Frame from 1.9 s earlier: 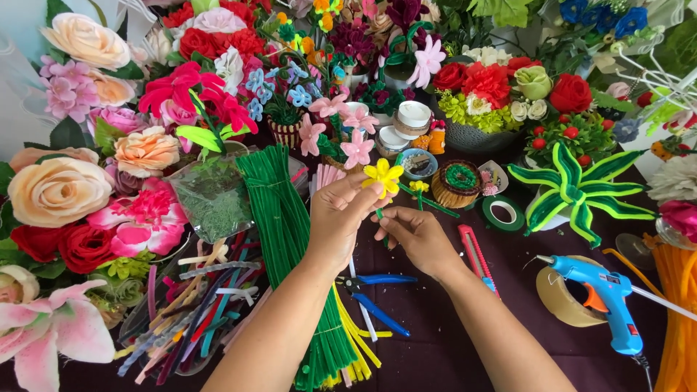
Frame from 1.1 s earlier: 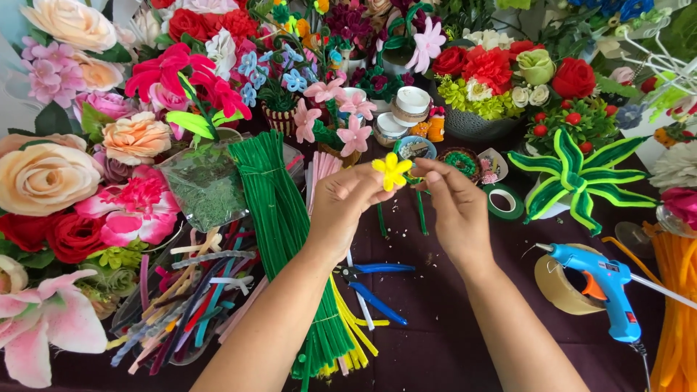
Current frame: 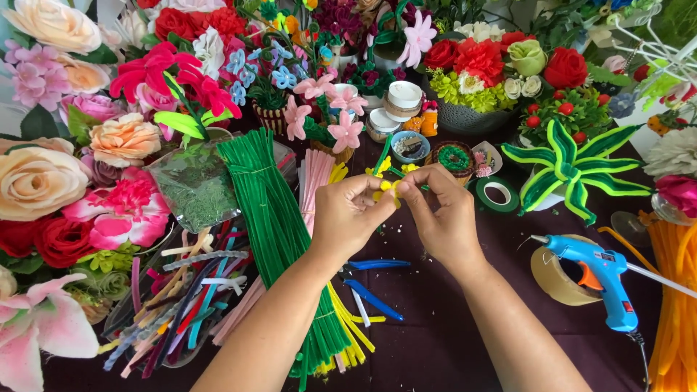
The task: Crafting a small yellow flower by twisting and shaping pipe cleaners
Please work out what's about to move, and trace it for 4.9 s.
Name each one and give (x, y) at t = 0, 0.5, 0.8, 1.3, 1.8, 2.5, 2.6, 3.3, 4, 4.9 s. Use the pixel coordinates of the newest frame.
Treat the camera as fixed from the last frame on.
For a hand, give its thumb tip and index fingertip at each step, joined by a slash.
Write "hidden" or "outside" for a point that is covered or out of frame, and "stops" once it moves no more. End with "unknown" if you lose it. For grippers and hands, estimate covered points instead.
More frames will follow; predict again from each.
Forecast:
yellow pipe-cleaner flower with green stem: (389, 192) (393, 181) (395, 186) (396, 187) (395, 191) (390, 185) (390, 184) (391, 192) (390, 186) (386, 174)
left hand: (396, 193)/(395, 193) (396, 189)/(396, 174) (393, 192)/(397, 177) (396, 195)/(398, 181) (398, 198)/(397, 188) (405, 192)/(403, 172) (400, 194)/(399, 169) (390, 198)/(392, 155) stops
right hand: (402, 181)/(402, 189) (412, 181)/(406, 187) (407, 180)/(405, 188) (404, 183)/(405, 181) (405, 187)/(400, 190) (402, 180)/(397, 184) (408, 178)/(400, 180) (404, 186)/(400, 191) (409, 179)/(400, 184) (399, 182)/(400, 173)

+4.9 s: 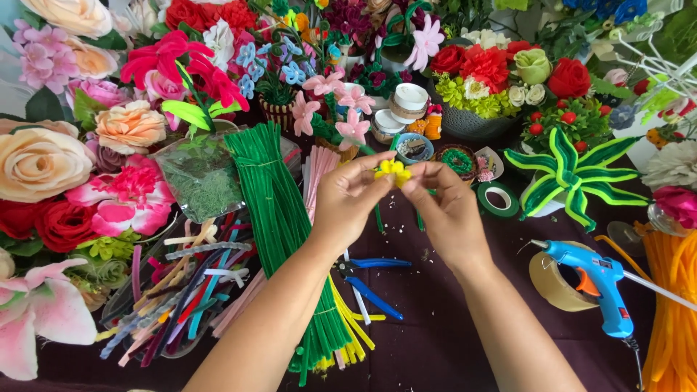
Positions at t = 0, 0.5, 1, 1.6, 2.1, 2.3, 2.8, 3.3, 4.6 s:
yellow pipe-cleaner flower with green stem: (393, 172) (398, 176) (397, 174) (403, 194) (406, 188) (407, 181) (402, 183) (401, 185) (391, 172)
left hand: (395, 181)/(396, 152) (404, 184)/(400, 171) (402, 181)/(399, 173) (402, 194)/(401, 183) (402, 190)/(401, 179) (408, 193)/(407, 179) (405, 192)/(402, 176) (403, 191)/(405, 177) (392, 178)/(389, 166)
right hand: (406, 180)/(407, 172) (415, 178)/(413, 180) (413, 178)/(409, 181) (414, 180)/(407, 191) (420, 177)/(412, 185) (422, 175)/(415, 181) (415, 176)/(412, 183) (413, 176)/(407, 188) (409, 182)/(406, 177)

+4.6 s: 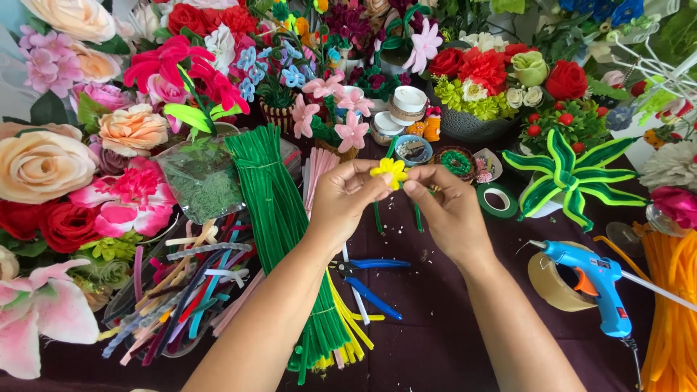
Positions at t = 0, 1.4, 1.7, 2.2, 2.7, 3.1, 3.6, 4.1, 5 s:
yellow pipe-cleaner flower with green stem: (390, 173) (395, 193) (391, 192) (401, 185) (398, 189) (399, 190) (397, 182) (396, 195) (402, 188)
left hand: (391, 180)/(388, 168) (399, 199)/(395, 193) (398, 197)/(395, 188) (405, 192)/(402, 182) (401, 197)/(401, 186) (404, 198)/(403, 187) (400, 190)/(396, 183) (402, 198)/(397, 190) (401, 196)/(403, 184)
right hand: (408, 183)/(405, 178) (403, 189)/(406, 199) (402, 189)/(403, 194) (419, 179)/(415, 187) (409, 183)/(408, 190) (408, 182)/(406, 189) (411, 180)/(409, 183) (407, 190)/(407, 193) (414, 179)/(410, 188)

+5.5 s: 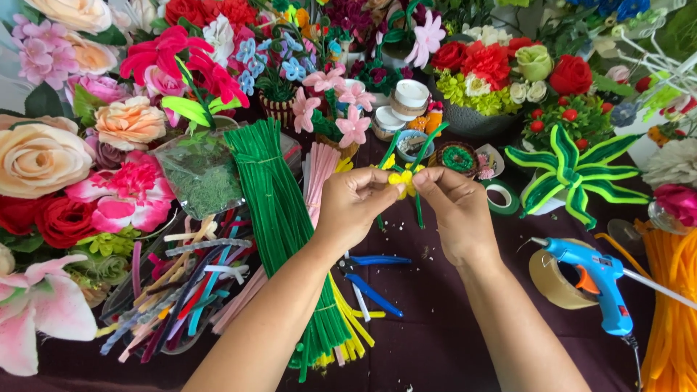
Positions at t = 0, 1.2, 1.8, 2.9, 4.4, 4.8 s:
yellow pipe-cleaner flower with green stem: (403, 181) (399, 192) (397, 198) (404, 182) (400, 191) (405, 185)
left hand: (400, 189)/(403, 179) (407, 190)/(407, 168) (402, 198)/(400, 187) (400, 192)/(403, 176) (394, 197)/(397, 160) (405, 191)/(400, 151)
right hand: (413, 173)/(410, 183) (409, 184)/(408, 190) (408, 187)/(406, 195) (411, 179)/(409, 184) (408, 185)/(404, 189) (421, 178)/(403, 172)

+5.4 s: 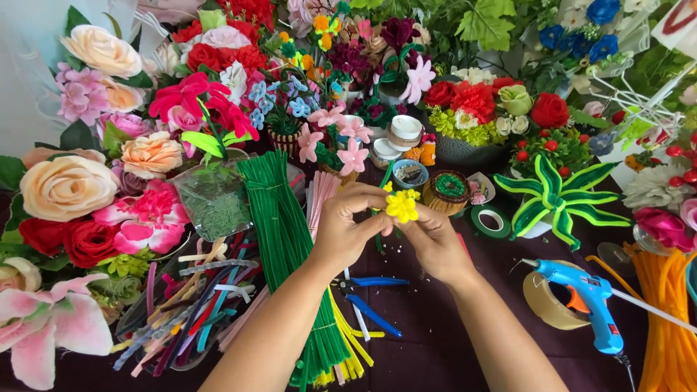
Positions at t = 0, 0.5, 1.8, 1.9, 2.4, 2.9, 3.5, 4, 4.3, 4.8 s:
yellow pipe-cleaner flower with green stem: (402, 206) (398, 195) (406, 204) (407, 211) (410, 221) (410, 223) (399, 203) stops
left hand: (399, 218)/(392, 221) (395, 204)/(393, 202) (397, 207)/(395, 210) (399, 211)/(401, 212) (407, 218)/(400, 230) (403, 221)/(397, 236) (396, 210)/(400, 203) (392, 208)/(394, 201) (395, 210)/(396, 204) (391, 205)/(391, 202)
right hand: (396, 218)/(381, 213) (404, 205)/(407, 200) (430, 194)/(419, 180) (419, 200)/(411, 194) (414, 212)/(406, 204) (415, 212)/(414, 217) (411, 197)/(405, 204) (406, 199)/(403, 207) stops

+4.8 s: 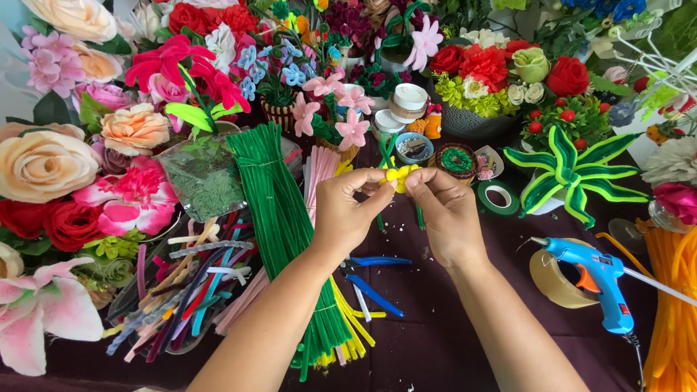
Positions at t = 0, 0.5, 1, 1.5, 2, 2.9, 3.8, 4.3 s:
yellow pipe-cleaner flower with green stem: (399, 176) (393, 172) (394, 174) (390, 175) (393, 176) (370, 170) (378, 168) (391, 178)
left hand: (393, 183)/(394, 179) (392, 178)/(390, 169) (394, 181)/(395, 167) (394, 180)/(392, 166) (392, 185)/(393, 173) (366, 169)/(371, 164) (375, 172)/(377, 164) (390, 182)/(393, 174)
right hand: (408, 177)/(406, 182) (397, 181)/(396, 184) (409, 181)/(406, 185) (399, 187)/(401, 183) (405, 181)/(403, 187) (405, 178)/(396, 169) (391, 186)/(382, 196) (398, 192)/(390, 194)

